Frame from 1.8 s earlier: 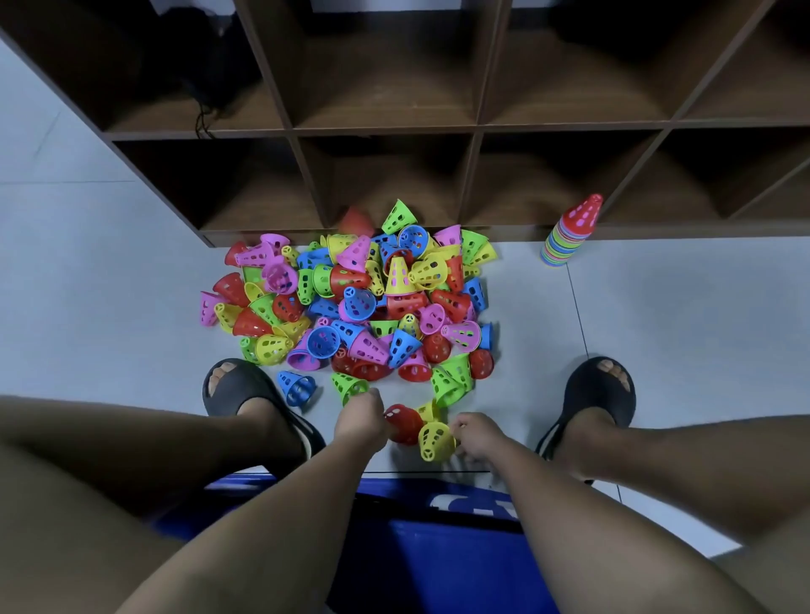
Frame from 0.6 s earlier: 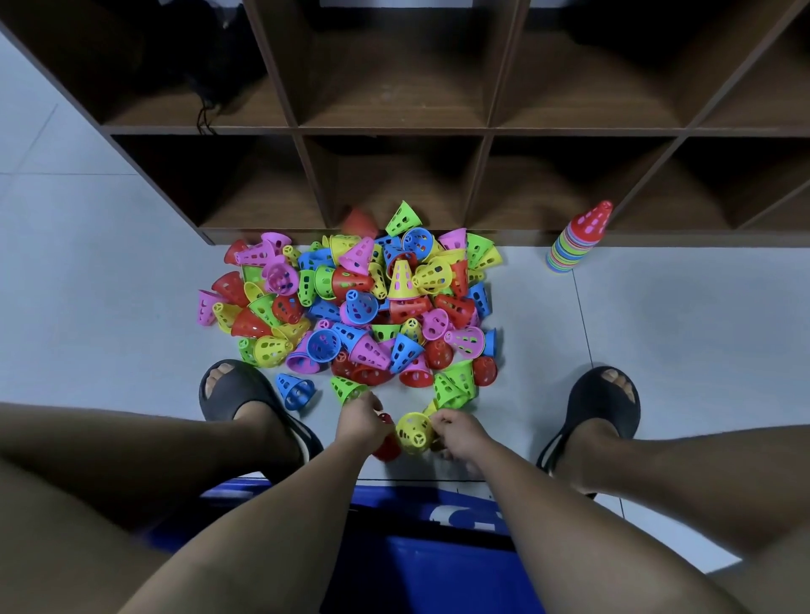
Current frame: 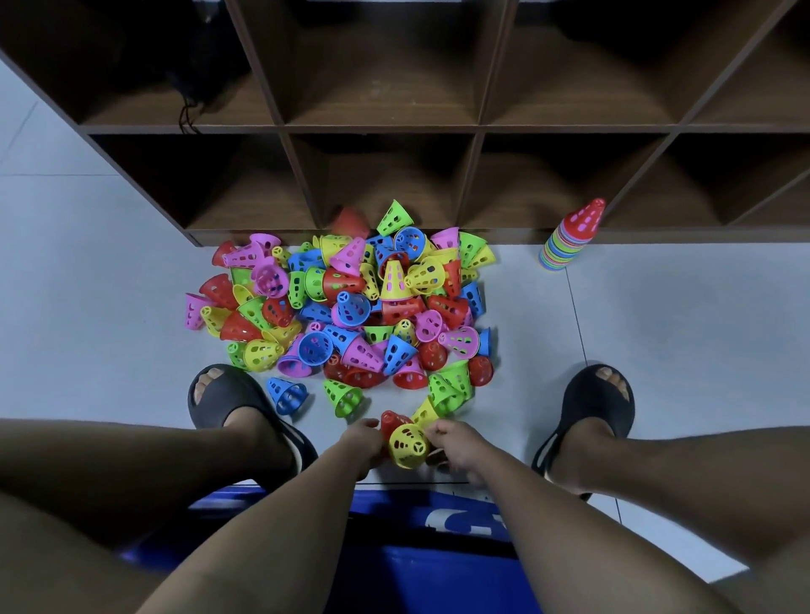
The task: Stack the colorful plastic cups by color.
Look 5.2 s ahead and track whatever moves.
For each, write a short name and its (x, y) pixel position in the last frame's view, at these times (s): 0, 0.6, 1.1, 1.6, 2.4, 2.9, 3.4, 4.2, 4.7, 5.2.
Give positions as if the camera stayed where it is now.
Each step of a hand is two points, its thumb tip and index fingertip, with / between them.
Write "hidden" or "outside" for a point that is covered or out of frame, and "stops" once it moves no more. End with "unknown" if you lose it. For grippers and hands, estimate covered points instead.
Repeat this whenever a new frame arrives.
yellow plastic cup: (408, 444) (405, 409) (403, 414) (403, 414) (403, 414) hidden hidden hidden hidden hidden
green plastic cup: (343, 398) (343, 398) (347, 396) (360, 411) (397, 383) (401, 411) (404, 420) stops
yellow plastic cup: (424, 414) (427, 419) (430, 424) (426, 422) (433, 397) (420, 391) (428, 385) stops
blue plastic cup: (286, 396) (286, 396) (286, 396) (286, 396) (286, 396) (286, 396) (286, 396) (278, 383) (272, 372) (348, 377)
left hand: (385, 444)/(379, 426) (379, 408)/(374, 398) (343, 382)/(335, 388) (365, 403)/(353, 426) (400, 392)/(392, 386) (417, 427)/(403, 393) (361, 404)/(348, 392) (290, 386)/(289, 387) (290, 380)/(284, 381) (338, 400)/(346, 398)
right hand: (430, 433)/(421, 441) (431, 413)/(423, 412) (440, 417)/(454, 417) (436, 418)/(440, 419) (455, 400)/(446, 399) (443, 395)/(434, 391) (445, 414)/(439, 417) (450, 401)/(449, 409) (461, 400)/(456, 406) (475, 412)/(465, 413)

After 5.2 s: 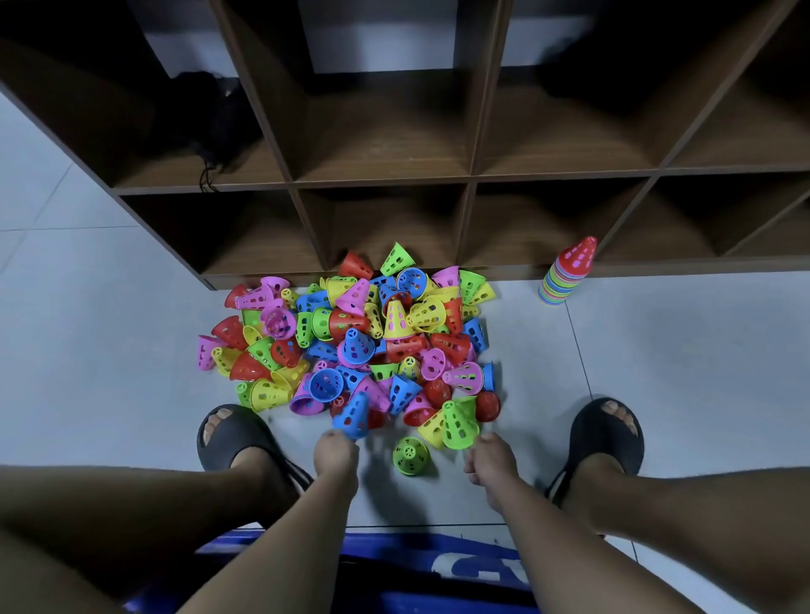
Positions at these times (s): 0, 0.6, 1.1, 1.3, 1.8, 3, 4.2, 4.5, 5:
yellow plastic cup: (433, 430) (433, 430) (433, 430) (433, 430) (433, 430) (427, 427) (414, 451) (412, 440) (417, 447)
blue plastic cup: (353, 415) (410, 444) (403, 452) (404, 452) hidden hidden hidden hidden hidden
green plastic cup: (458, 425) (430, 413) (423, 442) (411, 443) (411, 443) (411, 443) hidden hidden hidden
pink plastic cup: (373, 395) (373, 395) (373, 395) (373, 395) (373, 395) (377, 405) (393, 445) hidden hidden
left hand: (343, 439)/(351, 437) (388, 439)/(400, 442) (396, 440)/(400, 453) (401, 438)/(393, 445) (374, 416)/(365, 420) (355, 415)/(364, 426) (392, 458)/(385, 462) (390, 442)/(406, 452) (374, 429)/(380, 440)
right hand: (480, 449)/(469, 450) (439, 436)/(438, 435) (446, 455)/(439, 459) (438, 453)/(436, 462) (443, 423)/(457, 415) (432, 421)/(438, 419) (415, 444)/(428, 438) (411, 450)/(420, 436) (460, 413)/(456, 396)

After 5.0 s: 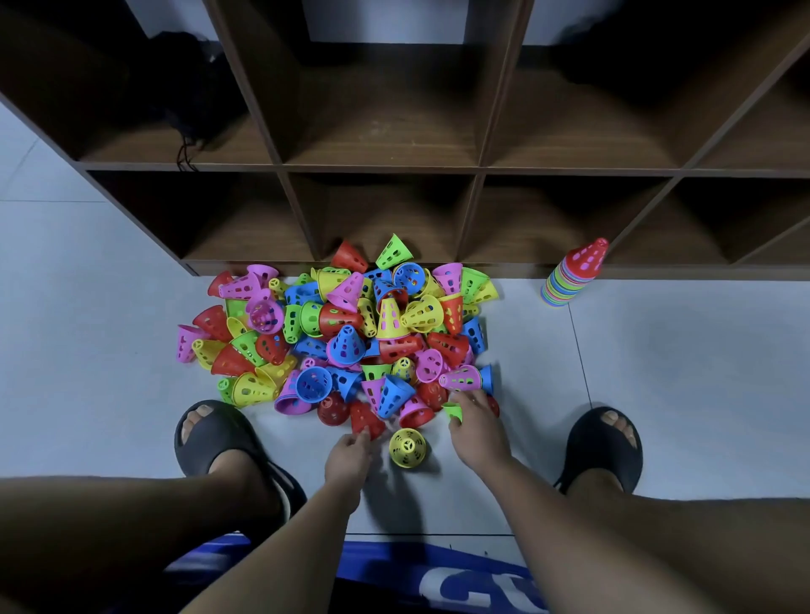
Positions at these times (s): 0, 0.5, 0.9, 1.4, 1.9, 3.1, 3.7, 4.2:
red plastic cup: (366, 419) (361, 420) (371, 427) (401, 451) (398, 456) hidden hidden hidden
green plastic cup: (453, 411) (448, 441) (436, 429) (425, 423) (412, 443) (408, 451) (408, 451) hidden
blue plastic cup: (394, 395) (394, 395) (394, 395) (394, 395) (394, 395) (399, 400) (406, 436) hidden
red plastic cup: (491, 405) (491, 405) (491, 405) (491, 405) (491, 405) (447, 410) (433, 412) (409, 449)
left hand: (364, 433)/(369, 444) (352, 423)/(354, 441) (351, 429)/(361, 434) (373, 435)/(386, 441) (375, 441)/(385, 442) (376, 390)/(377, 400) (380, 430)/(387, 444) (362, 429)/(363, 433)
right hand: (455, 420)/(451, 401) (467, 441)/(452, 436) (458, 422)/(451, 426) (455, 434)/(442, 421) (443, 429)/(441, 430) (468, 404)/(463, 402) (455, 404)/(451, 399) (439, 416)/(439, 414)

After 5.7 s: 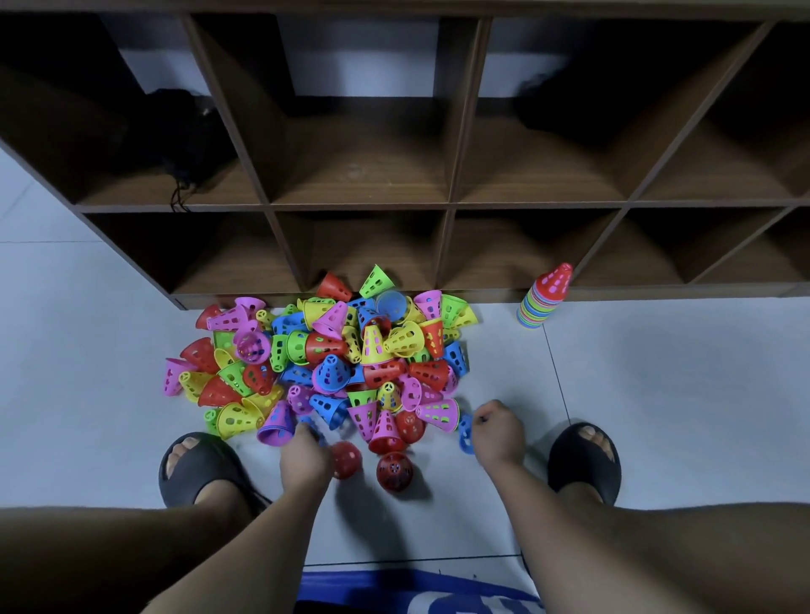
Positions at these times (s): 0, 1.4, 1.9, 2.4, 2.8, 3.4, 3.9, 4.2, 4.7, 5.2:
red plastic cup: (344, 460) (372, 440) (400, 471) hidden hidden hidden hidden hidden hidden hidden
blue plastic cup: (466, 432) (459, 436) (423, 431) (392, 468) (392, 468) (392, 468) (392, 468) (392, 468) hidden hidden
blue plastic cup: (309, 427) (303, 440) (303, 440) (303, 440) (307, 431) (331, 436) (362, 450) (376, 458) (394, 467) (393, 476)
pink cup with green cup inside: (439, 414) (439, 414) (439, 414) (439, 414) (437, 400) (445, 425) (451, 427) (446, 424) (445, 426) (407, 441)
left hand: (325, 451)/(316, 441) (372, 437)/(366, 424) (402, 473)/(396, 455) (345, 451)/(336, 434) (313, 444)/(302, 433) (310, 433)/(315, 430) (340, 454)/(344, 444) (354, 461)/(361, 453) (366, 470)/(373, 463) (380, 472)/(377, 471)
right hand: (484, 424)/(475, 420) (478, 448)/(478, 438) (440, 448)/(432, 438) (431, 457)/(424, 453) (451, 423)/(447, 417) (463, 433)/(458, 429) (454, 447)/(458, 439) (453, 436)/(444, 421) (461, 436)/(457, 433) (428, 453)/(418, 444)

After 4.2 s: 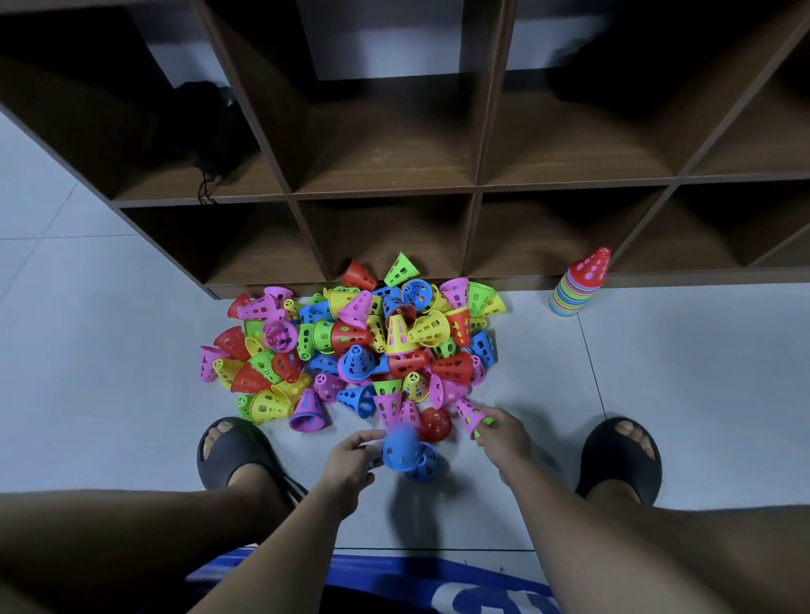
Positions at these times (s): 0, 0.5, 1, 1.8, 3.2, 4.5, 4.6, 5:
blue plastic cup: (401, 448) (419, 458) (418, 467) hidden hidden hidden hidden hidden
pink cup with green cup inside: (472, 417) (471, 418) (432, 432) (422, 462) (422, 462) hidden hidden hidden
red plastic cup: (434, 424) (434, 424) (434, 422) (434, 419) (459, 442) (423, 460) (421, 460) (428, 436)
left hand: (379, 450)/(386, 443) (391, 460)/(398, 453) (405, 462)/(402, 460) (401, 430)/(403, 418) (380, 432)/(381, 423) (408, 454)/(402, 453) (405, 452)/(399, 450) (412, 439)/(407, 431)
right hand: (479, 428)/(470, 413) (488, 429)/(484, 425) (453, 445)/(443, 435) (442, 434)/(429, 409) (469, 428)/(473, 426) (424, 461)/(431, 444) (424, 460)/(428, 448) (431, 438)/(435, 423)

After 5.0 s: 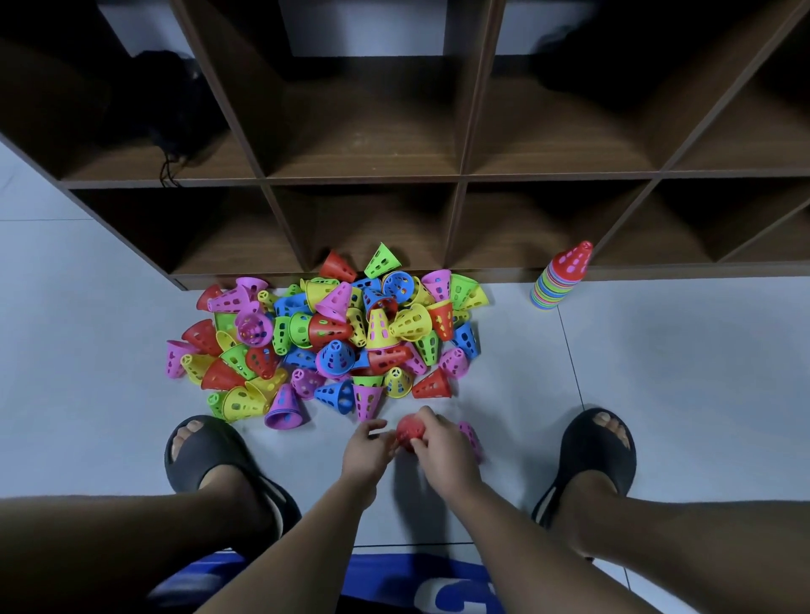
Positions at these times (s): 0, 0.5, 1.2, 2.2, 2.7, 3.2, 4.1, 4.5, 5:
pink plastic cup: (367, 401) (368, 395) (379, 427) (410, 435) hidden hidden hidden hidden hidden
pink plastic cup: (468, 439) (462, 437) (460, 425) (425, 415) (416, 431) (416, 431) (416, 431) (416, 431) hidden
red plastic cup: (433, 385) (433, 385) (433, 385) (433, 385) (433, 385) (427, 375) (423, 385) (414, 419) (418, 434)
blue plastic cup: (337, 395) (337, 395) (337, 395) (337, 395) (342, 390) (339, 394) (342, 398) (349, 399) (407, 409)
left hand: (394, 435)/(388, 427) (365, 394)/(360, 376) (363, 415)/(363, 422) (386, 423)/(391, 430) (346, 403)/(338, 388) (333, 404)/(335, 397) (334, 403)/(337, 407) (335, 408)/(326, 399) (386, 410)/(392, 404)
right hand: (413, 434)/(417, 419) (463, 447)/(470, 434) (482, 432)/(485, 430) (450, 421)/(440, 415) (449, 402)/(443, 385) (442, 415)/(440, 384) (446, 384)/(446, 392) (436, 417)/(436, 425) (437, 435)/(434, 437)

